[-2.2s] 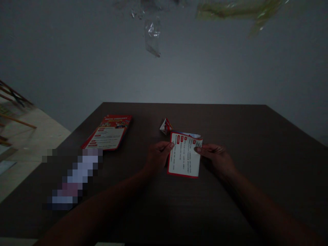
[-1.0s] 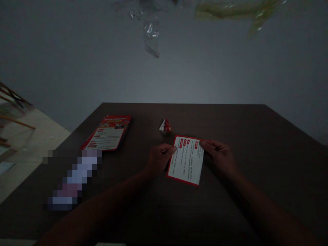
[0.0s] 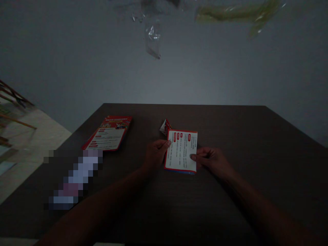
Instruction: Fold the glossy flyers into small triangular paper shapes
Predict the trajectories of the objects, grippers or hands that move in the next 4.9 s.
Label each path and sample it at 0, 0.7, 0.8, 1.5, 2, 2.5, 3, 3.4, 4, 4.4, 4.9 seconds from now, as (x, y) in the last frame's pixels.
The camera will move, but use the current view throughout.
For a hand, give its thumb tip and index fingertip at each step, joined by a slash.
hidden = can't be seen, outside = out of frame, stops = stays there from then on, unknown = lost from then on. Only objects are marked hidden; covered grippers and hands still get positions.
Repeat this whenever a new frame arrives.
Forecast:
red and white folded flyer: (181, 152) (179, 148) (179, 148) (183, 148) (186, 148) (185, 149) (188, 153) (186, 157) (184, 153) (186, 153) (190, 153)
left hand: (172, 142)/(172, 146) (169, 140)/(170, 144) (169, 140)/(170, 143) (171, 143)/(171, 145) (172, 150)/(172, 148) (172, 150)/(173, 150) (174, 156)/(177, 151) (173, 163)/(178, 158) (177, 163)/(178, 160) (177, 158)/(178, 157) (173, 152)/(177, 160)
right hand: (192, 157)/(192, 157) (192, 165)/(189, 147) (193, 166)/(189, 148) (195, 154)/(194, 150) (198, 151)/(198, 150) (199, 152)/(199, 149) (199, 155)/(198, 152) (193, 165)/(191, 160) (194, 164)/(190, 161) (194, 158)/(191, 158) (204, 146)/(197, 153)

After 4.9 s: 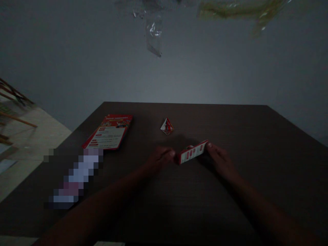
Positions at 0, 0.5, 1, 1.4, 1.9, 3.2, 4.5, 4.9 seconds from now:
red and white folded flyer: (192, 152) (186, 163) (187, 163) (187, 163) (188, 164) (188, 163) (185, 161) (185, 160)
left hand: (175, 152)/(179, 160) (176, 157)/(177, 153) (178, 166)/(179, 157) (178, 171)/(178, 156) (179, 177)/(181, 153) (180, 174)/(181, 155) (179, 173)/(180, 152) (179, 182)/(183, 158)
right hand: (207, 146)/(199, 153) (194, 160)/(191, 156) (196, 162)/(193, 156) (198, 166)/(194, 157) (197, 162)/(192, 142) (197, 146)/(195, 143) (203, 182)/(193, 150) (200, 172)/(193, 156)

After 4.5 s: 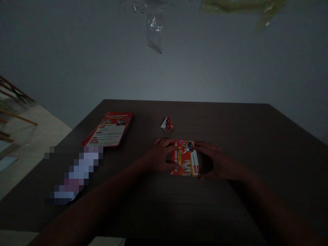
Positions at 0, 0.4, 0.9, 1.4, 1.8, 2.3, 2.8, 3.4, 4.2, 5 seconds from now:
red and white folded flyer: (186, 159) (185, 158) (185, 148) (189, 151) (186, 165) stops
left hand: (179, 170)/(180, 150) (179, 179)/(183, 156) (177, 158)/(180, 157) (172, 150)/(179, 154) (183, 156)/(182, 147) (185, 155)/(185, 156) (182, 151)/(184, 153) (181, 151)/(184, 153) (181, 152)/(182, 154) (180, 152)/(182, 156)
right hand: (203, 179)/(193, 148) (200, 170)/(193, 153) (202, 171)/(195, 150) (201, 156)/(197, 154) (198, 160)/(198, 166) (193, 156)/(192, 153) (193, 155)/(190, 155) (193, 155)/(189, 154) (196, 154)/(195, 153) (197, 156)/(199, 155)

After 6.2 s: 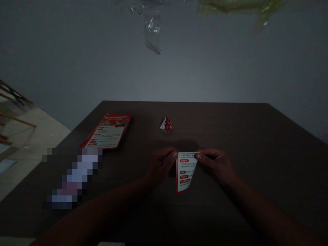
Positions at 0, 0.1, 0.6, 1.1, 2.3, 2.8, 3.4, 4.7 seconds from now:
red and white folded flyer: (186, 170) (186, 170) (185, 169) (185, 169) (184, 169) (184, 170) (192, 174) (198, 160)
left hand: (176, 153)/(179, 160) (178, 156)/(180, 160) (180, 156)/(180, 158) (180, 155)/(181, 159) (178, 154)/(181, 157) (180, 155)/(183, 157) (189, 165)/(190, 166) (187, 164)/(187, 164)
right hand: (196, 157)/(194, 157) (196, 157)/(195, 157) (197, 157)/(195, 157) (197, 158)/(195, 157) (197, 158)/(195, 157) (196, 159)/(195, 157) (197, 155)/(198, 158) (209, 145)/(208, 145)

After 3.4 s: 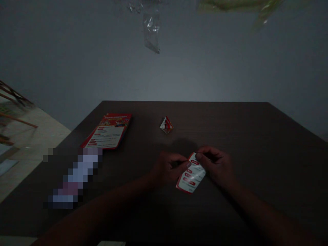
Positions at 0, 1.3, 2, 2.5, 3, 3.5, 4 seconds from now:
red and white folded flyer: (192, 174) (198, 160) (199, 163) (192, 165) (187, 163) (186, 162) (184, 159)
left hand: (189, 165)/(190, 166) (187, 164)/(187, 164) (188, 168)/(188, 167) (187, 159)/(187, 162) (182, 157)/(183, 159) (181, 153)/(181, 158) (180, 150)/(179, 155)
right hand: (197, 155)/(198, 158) (210, 144)/(208, 145) (207, 145)/(207, 148) (197, 154)/(198, 154) (199, 153)/(200, 153) (196, 151)/(196, 152) (193, 155)/(194, 162)

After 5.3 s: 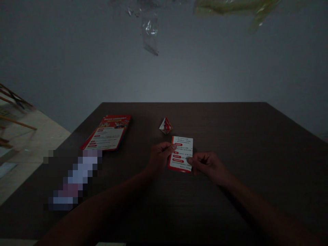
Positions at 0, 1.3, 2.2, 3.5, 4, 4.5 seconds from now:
red and white folded flyer: (181, 154) (179, 149) (187, 151) (184, 152) (185, 165) (184, 167)
left hand: (177, 146)/(176, 151) (174, 142)/(174, 147) (182, 152)/(182, 153) (180, 149)/(181, 156) (186, 161)/(185, 155) (182, 152)/(180, 152)
right hand: (189, 160)/(193, 172) (192, 158)/(190, 163) (194, 152)/(194, 151) (196, 153)/(192, 150) (191, 162)/(191, 167) (192, 163)/(193, 171)

